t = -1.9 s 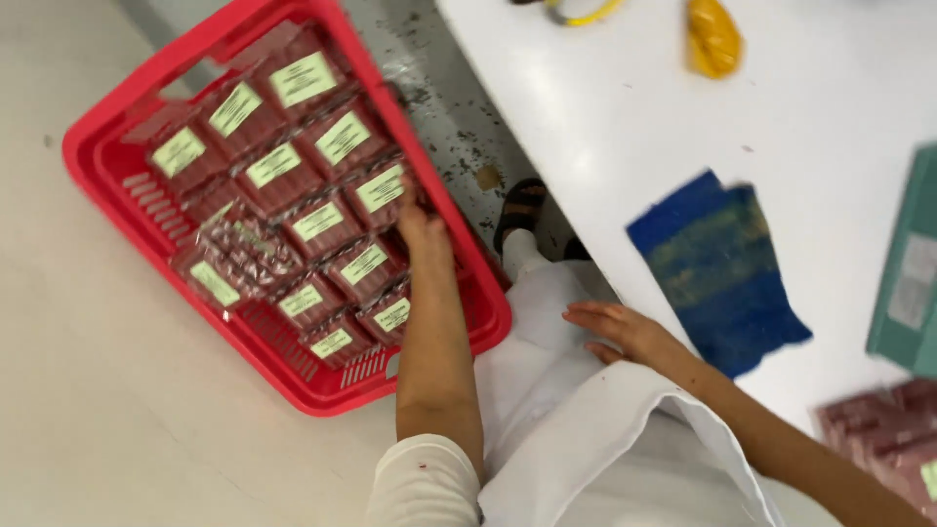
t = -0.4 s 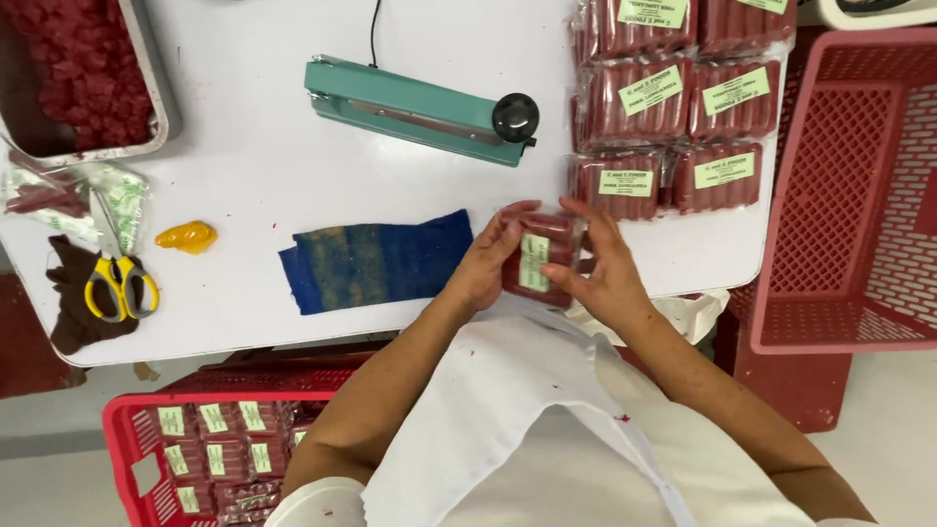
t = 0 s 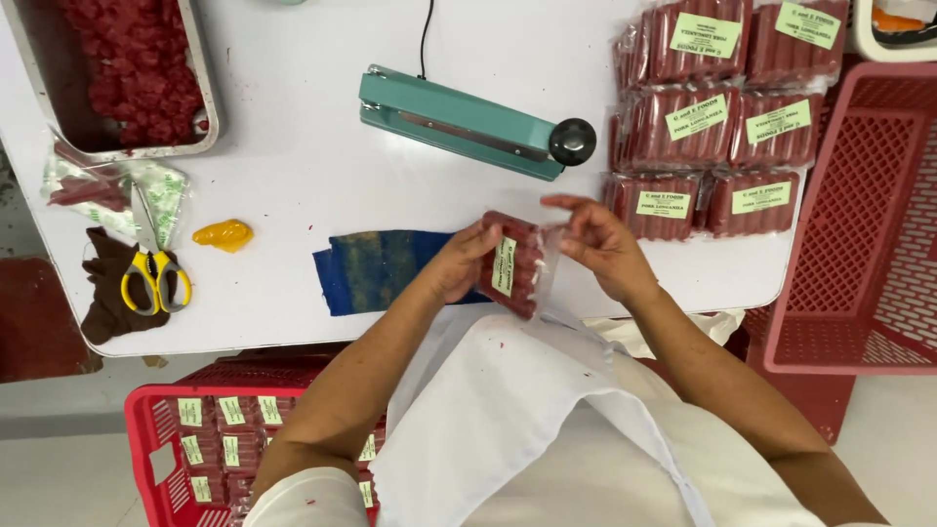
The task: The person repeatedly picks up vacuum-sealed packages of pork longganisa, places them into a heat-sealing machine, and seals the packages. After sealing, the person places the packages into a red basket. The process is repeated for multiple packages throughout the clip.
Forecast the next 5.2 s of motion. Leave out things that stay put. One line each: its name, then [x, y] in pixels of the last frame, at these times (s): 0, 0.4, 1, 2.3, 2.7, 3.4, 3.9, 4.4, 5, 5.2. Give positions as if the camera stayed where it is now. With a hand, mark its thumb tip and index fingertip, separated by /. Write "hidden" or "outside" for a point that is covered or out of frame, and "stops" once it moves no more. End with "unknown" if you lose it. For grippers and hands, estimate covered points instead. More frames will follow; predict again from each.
teal heat sealer: [471, 124] [471, 124] [457, 118] [453, 115] [453, 114] [472, 118] stops
pork longganisa package: [514, 265] [497, 186] [453, 160] [452, 159] [451, 158] [435, 230] [422, 218] [391, 201] stops
pork longganisa package: [657, 205] [657, 205] [657, 205] [657, 205] [657, 205] [657, 205] [657, 205] [637, 219] [525, 259] [498, 252]
left hand: [504, 225]/[519, 225] [483, 173]/[485, 159] [430, 162]/[429, 150] [426, 161]/[430, 146] [428, 163]/[431, 146] [415, 219]/[429, 204] [427, 206]/[409, 189] [406, 228]/[382, 203] [503, 217]/[524, 210] [490, 233]/[492, 222]
right hand: [554, 245]/[568, 234] [616, 129]/[637, 81] [561, 121]/[526, 58] [552, 120]/[521, 67] [554, 119]/[520, 67] [455, 248]/[459, 188] [565, 244]/[560, 214] [636, 246]/[650, 200] [543, 231]/[550, 214] [586, 221]/[592, 189]

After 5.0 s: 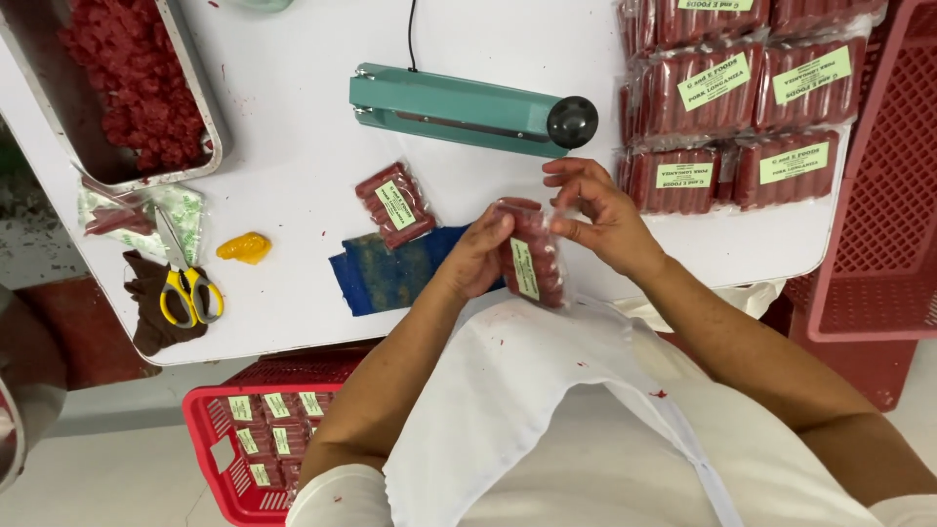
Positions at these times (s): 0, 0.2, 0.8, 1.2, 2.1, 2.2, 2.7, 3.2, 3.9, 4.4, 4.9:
teal heat sealer: [468, 111] [468, 111] [454, 107] [452, 107] [449, 108] [450, 110] [459, 113] stops
pork longganisa package: [531, 256] [505, 250] [467, 162] [468, 159] [466, 157] [466, 157] [464, 165] [444, 258] [393, 199] stops
pork longganisa package: [676, 179] [676, 179] [676, 179] [676, 179] [676, 179] [676, 179] [676, 179] [676, 179] [662, 178] [557, 235] [500, 239]
left hand: [507, 214]/[529, 202] [496, 231]/[498, 217] [435, 175]/[442, 156] [431, 167]/[442, 146] [431, 169]/[444, 148] [433, 169]/[444, 148] [443, 180]/[446, 157] [421, 241]/[426, 216] [386, 195]/[332, 190] [549, 225]/[553, 196] [497, 233]/[494, 206]
right hand: [548, 227]/[555, 207] [595, 210]/[599, 175] [527, 95]/[522, 87] [537, 88]/[523, 72] [544, 94]/[522, 77] [545, 95]/[522, 78] [514, 115]/[516, 58] [480, 291]/[466, 233] [658, 212]/[672, 147] [586, 248]/[593, 195] [572, 223]/[574, 159]

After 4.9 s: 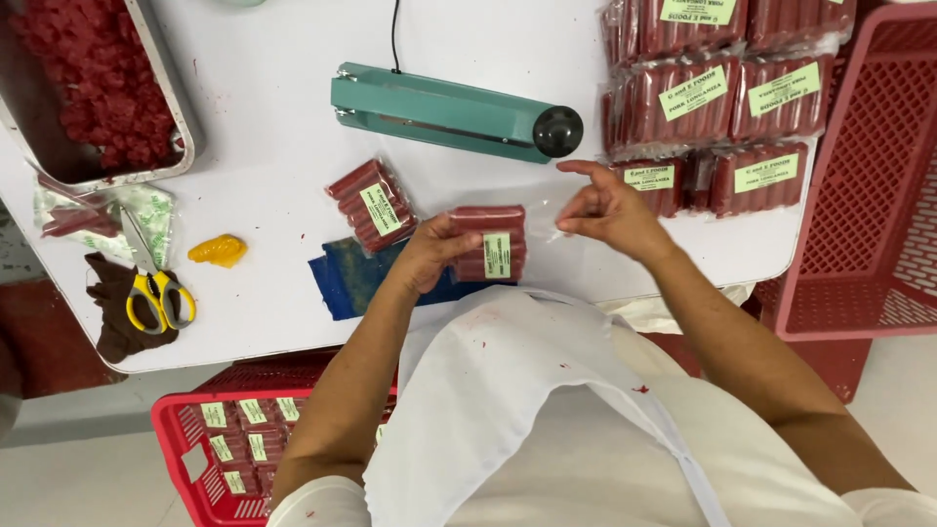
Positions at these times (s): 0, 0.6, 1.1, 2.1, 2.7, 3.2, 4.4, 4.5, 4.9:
teal heat sealer: [451, 113] [437, 110] [431, 113] [443, 114] [451, 113] [451, 113] [451, 113] [451, 113] [433, 109]
pork longganisa package: [488, 244] [459, 161] [458, 163] [453, 166] [450, 264] [365, 208] stops
pork longganisa package: [646, 183] [646, 183] [646, 183] [646, 183] [646, 183] [632, 187] [502, 223] [491, 180] [448, 159]
left hand: [484, 238]/[480, 211] [442, 169]/[440, 151] [440, 168]/[433, 151] [439, 177]/[435, 157] [423, 249]/[427, 222] [349, 196]/[305, 195] [484, 206]/[491, 187] [462, 180]/[476, 154] [417, 169]/[427, 149]
right hand: [559, 229]/[562, 166] [516, 106]/[505, 89] [549, 118]/[511, 87] [508, 106]/[509, 64] [480, 286]/[472, 229] [632, 210]/[639, 160] [593, 173]/[597, 135] [611, 114]/[623, 74] [536, 91]/[517, 26]

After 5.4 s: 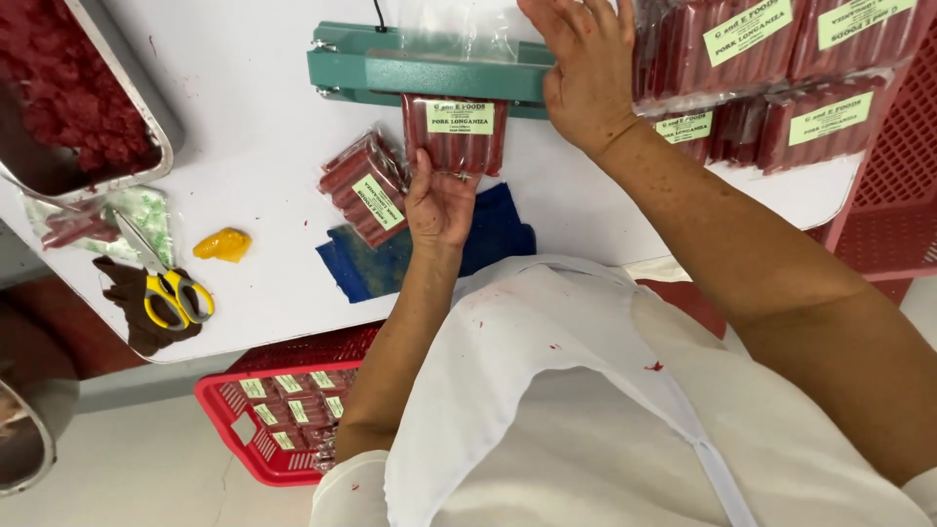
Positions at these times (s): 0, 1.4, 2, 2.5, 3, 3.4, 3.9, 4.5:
teal heat sealer: [435, 70] [449, 78] [449, 78] [449, 78] [449, 78] [449, 78] [445, 88] [433, 70]
pork longganisa package: [455, 133] [452, 265] [370, 192] [373, 204] stops
pork longganisa package: [681, 133] [681, 133] [674, 144] [602, 206] [556, 222] [519, 224] [470, 135] [466, 130]
left hand: [422, 152]/[430, 125] [417, 251]/[418, 223] [355, 199]/[309, 199] [502, 227]/[499, 202] [533, 195]/[546, 170] [506, 206]/[508, 185] [444, 154]/[451, 129] [437, 146]/[447, 121]
right hand: [565, 71]/outside [479, 308]/[463, 230] [672, 158]/[685, 117] [608, 205]/[627, 194] [574, 228]/[600, 189] [603, 205]/[618, 119] [556, 88]/[554, 0] [563, 65]/[518, 7]

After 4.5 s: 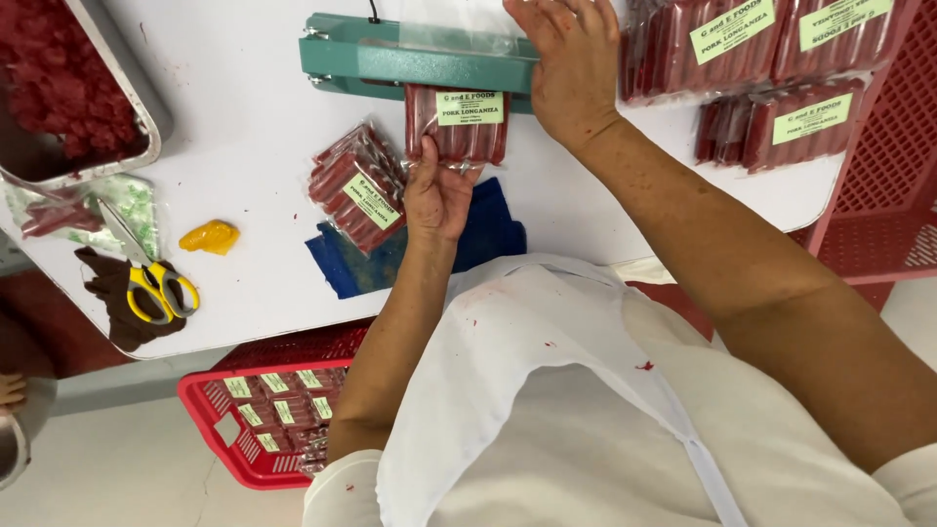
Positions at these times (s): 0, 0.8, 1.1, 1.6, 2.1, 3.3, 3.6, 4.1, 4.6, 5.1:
teal heat sealer: [425, 63] [425, 61] [424, 69] [450, 81] [450, 81] [450, 81] [450, 81] [450, 81] [430, 75] [434, 73]
pork longganisa package: [457, 123] [457, 122] [453, 130] [464, 260] [353, 228] [361, 205] stops
pork longganisa package: [802, 124] [802, 124] [802, 124] [802, 124] [802, 124] [576, 234] [523, 237] [531, 200] [457, 128] [457, 130]
left hand: [428, 138]/[438, 114] [436, 141]/[432, 119] [440, 141]/[427, 113] [413, 241]/[424, 207] [332, 215]/[289, 212] [557, 218]/[580, 181] [508, 221]/[512, 188] [525, 199]/[524, 175] [436, 146]/[430, 123] [434, 144]/[427, 115]
right hand: [553, 60]/[509, 1] [556, 59]/[506, 12] [535, 62]/outside [486, 289]/[474, 215] [731, 204]/[731, 183] [640, 284]/[627, 194] [548, 255]/[563, 204] [637, 154]/[610, 106] [542, 57]/outside [552, 54]/outside

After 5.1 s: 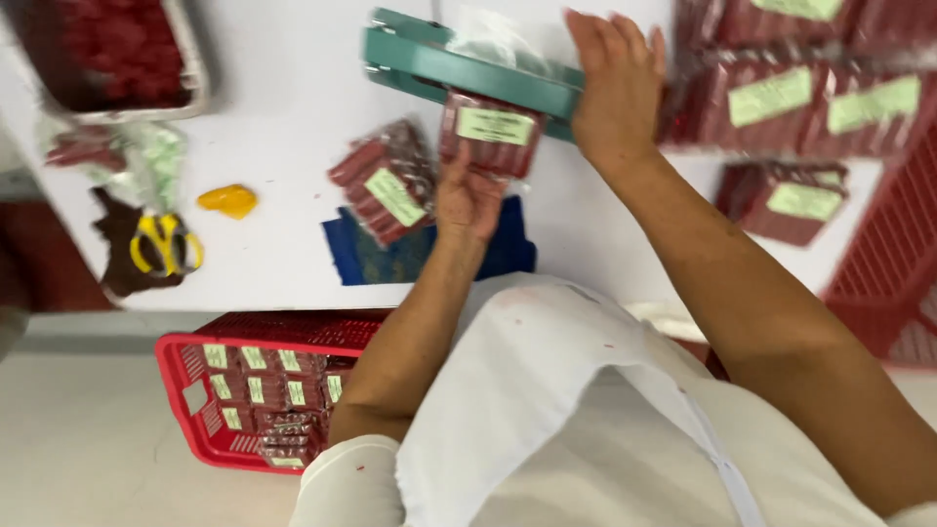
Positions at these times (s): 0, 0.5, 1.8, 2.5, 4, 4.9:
teal heat sealer: [480, 76] [494, 83] [517, 70] stops
pork longganisa package: [490, 135] [511, 109] [464, 239] [432, 153] [360, 339] [354, 349]
left hand: [469, 141]/[466, 114] [479, 132]/[472, 116] [421, 282]/[411, 254] [368, 204]/[380, 162] [318, 386]/[328, 362] [365, 339]/[340, 334]
right hand: [598, 79]/[577, 11] [607, 80]/[574, 12] [449, 289]/[453, 219] [344, 235]/[347, 191] [334, 440]/[314, 437] [359, 380]/[344, 364]

